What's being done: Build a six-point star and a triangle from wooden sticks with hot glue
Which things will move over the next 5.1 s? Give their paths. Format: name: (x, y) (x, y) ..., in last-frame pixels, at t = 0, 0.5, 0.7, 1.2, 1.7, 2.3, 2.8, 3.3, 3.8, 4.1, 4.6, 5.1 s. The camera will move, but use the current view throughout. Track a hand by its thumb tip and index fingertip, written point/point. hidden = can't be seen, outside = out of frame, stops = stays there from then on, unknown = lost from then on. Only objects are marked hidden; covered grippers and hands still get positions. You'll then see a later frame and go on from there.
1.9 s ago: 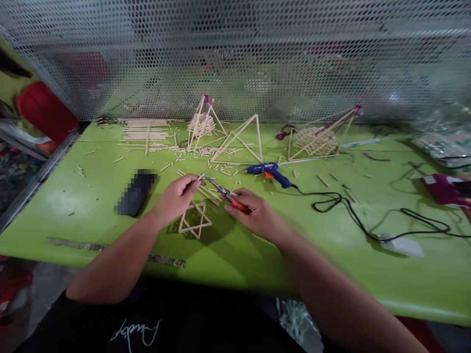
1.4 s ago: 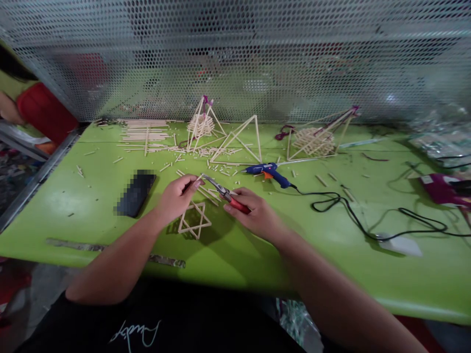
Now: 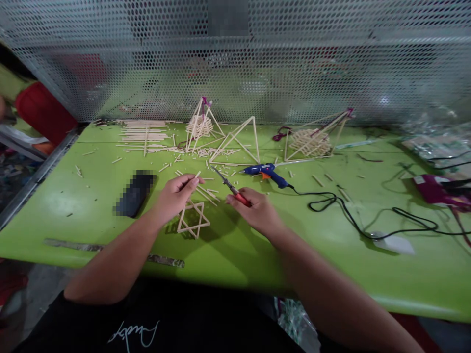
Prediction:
red-handled pruning shears: (233, 190) (240, 185) (238, 183) (231, 186) (244, 191) stops
short wooden stick: (194, 180) (191, 179) (186, 176) (200, 197) (205, 231) (194, 226) stops
left hand: (199, 180)/(202, 184) (196, 176)/(201, 184) (193, 173)/(191, 180) (206, 198)/(207, 196) (200, 237)/(204, 234) (182, 230)/(177, 230) (182, 230)/(177, 232) stops
right hand: (225, 195)/(242, 209) (234, 190)/(247, 204) (235, 190)/(240, 201) (226, 200)/(224, 189) (209, 232)/(205, 234) (210, 228)/(206, 229) (213, 226)/(209, 222) stops

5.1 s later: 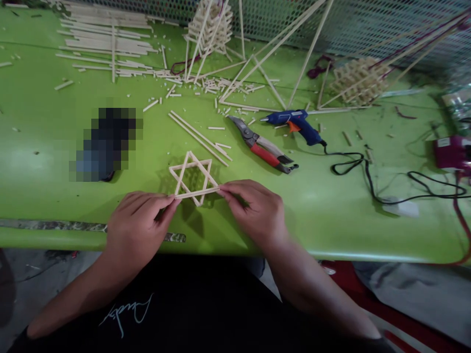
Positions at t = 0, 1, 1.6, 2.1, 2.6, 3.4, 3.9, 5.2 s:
short wooden stick: (197, 193) (198, 196) (198, 198) (198, 200) (199, 198) (195, 195) (195, 207) hidden
left hand: (175, 202)/(175, 204) (169, 208)/(178, 205) (165, 210)/(173, 205) unknown
right hand: (221, 189)/(213, 192) (222, 193)/(214, 189) (221, 195)/(221, 193) (224, 194)/(221, 193) (225, 196)/(219, 197) (233, 194)/(235, 192) (242, 184)/(242, 186) (250, 173)/(246, 165)

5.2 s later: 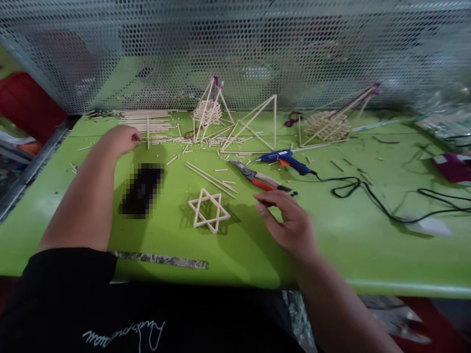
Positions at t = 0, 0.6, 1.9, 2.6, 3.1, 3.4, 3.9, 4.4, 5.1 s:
red-handled pruning shears: (258, 179) (258, 179) (280, 173) (252, 183) (244, 181) (244, 180) (242, 181) (250, 181) (242, 181)
long wooden stick: hidden hidden (206, 166) (215, 170) (203, 165) (205, 164) (203, 163) (198, 158) (208, 170)
left hand: (139, 146)/(139, 143) (136, 138)/(139, 136) (207, 186)/(203, 179) (209, 186)/(210, 185) (195, 170)/(202, 172) (194, 170)/(203, 171) (192, 170)/(201, 171) (198, 169)/(199, 172) (205, 178)/(205, 181)
right hand: (257, 203)/(253, 197) (258, 205)/(254, 207) (269, 186)/(268, 199) (246, 201)/(253, 199) (227, 191)/(245, 197) (224, 190)/(245, 197) (223, 189)/(245, 198) (237, 199)/(243, 194) (232, 198)/(238, 199)

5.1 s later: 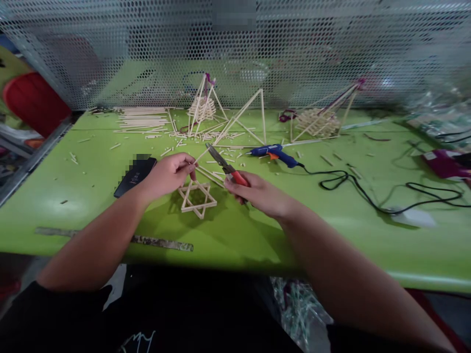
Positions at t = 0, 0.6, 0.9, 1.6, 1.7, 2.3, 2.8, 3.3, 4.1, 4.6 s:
long wooden stick: (197, 160) (193, 151) (193, 153) (199, 159) (199, 159) (198, 159) (195, 155) (195, 153) (198, 162) (198, 161)
right hand: (218, 185)/(226, 188) (212, 178)/(230, 184) (224, 185)/(230, 181) (221, 185)/(230, 188) (221, 186)/(230, 188) (217, 185)/(233, 190) (213, 177)/(233, 184) (228, 182)/(233, 187) (227, 187)/(235, 177) (226, 186)/(236, 178)

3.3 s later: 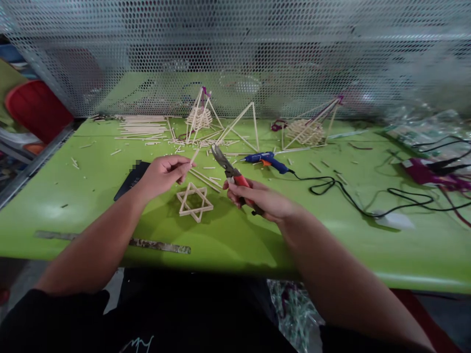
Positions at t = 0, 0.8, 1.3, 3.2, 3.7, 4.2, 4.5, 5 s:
red-handled pruning shears: (233, 174) (230, 179) (231, 179) hidden (232, 152) (225, 153) stops
long wooden stick: (193, 159) (196, 167) (196, 166) (188, 163) (182, 158) (175, 146) (180, 145) (178, 146)
left hand: (191, 167)/(193, 168) (196, 172)/(196, 175) (195, 170)/(195, 173) (189, 168)/(186, 170) (188, 150)/(188, 153) (179, 151)/(179, 147) stops

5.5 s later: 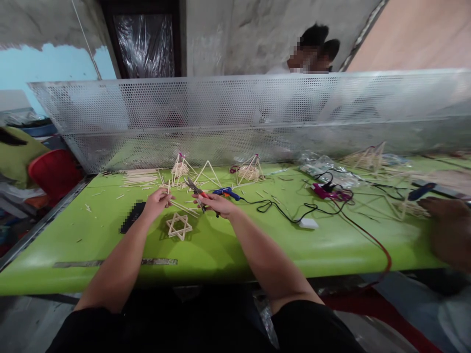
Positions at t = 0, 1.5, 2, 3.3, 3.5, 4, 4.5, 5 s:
long wooden stick: (169, 189) (176, 194) (176, 195) (178, 194) (175, 192) (178, 193) stops
left hand: (172, 195)/(172, 192) (181, 197)/(179, 200) (181, 198)/(178, 199) (182, 196)/(180, 197) (177, 194)/(179, 197) (180, 194)/(182, 198) stops
right hand: (195, 199)/(194, 199) (194, 206)/(191, 207) (193, 212)/(198, 207) (193, 209)/(203, 210) (197, 207)/(202, 205) (196, 210)/(200, 201) (196, 210)/(200, 203) (196, 210)/(200, 205)

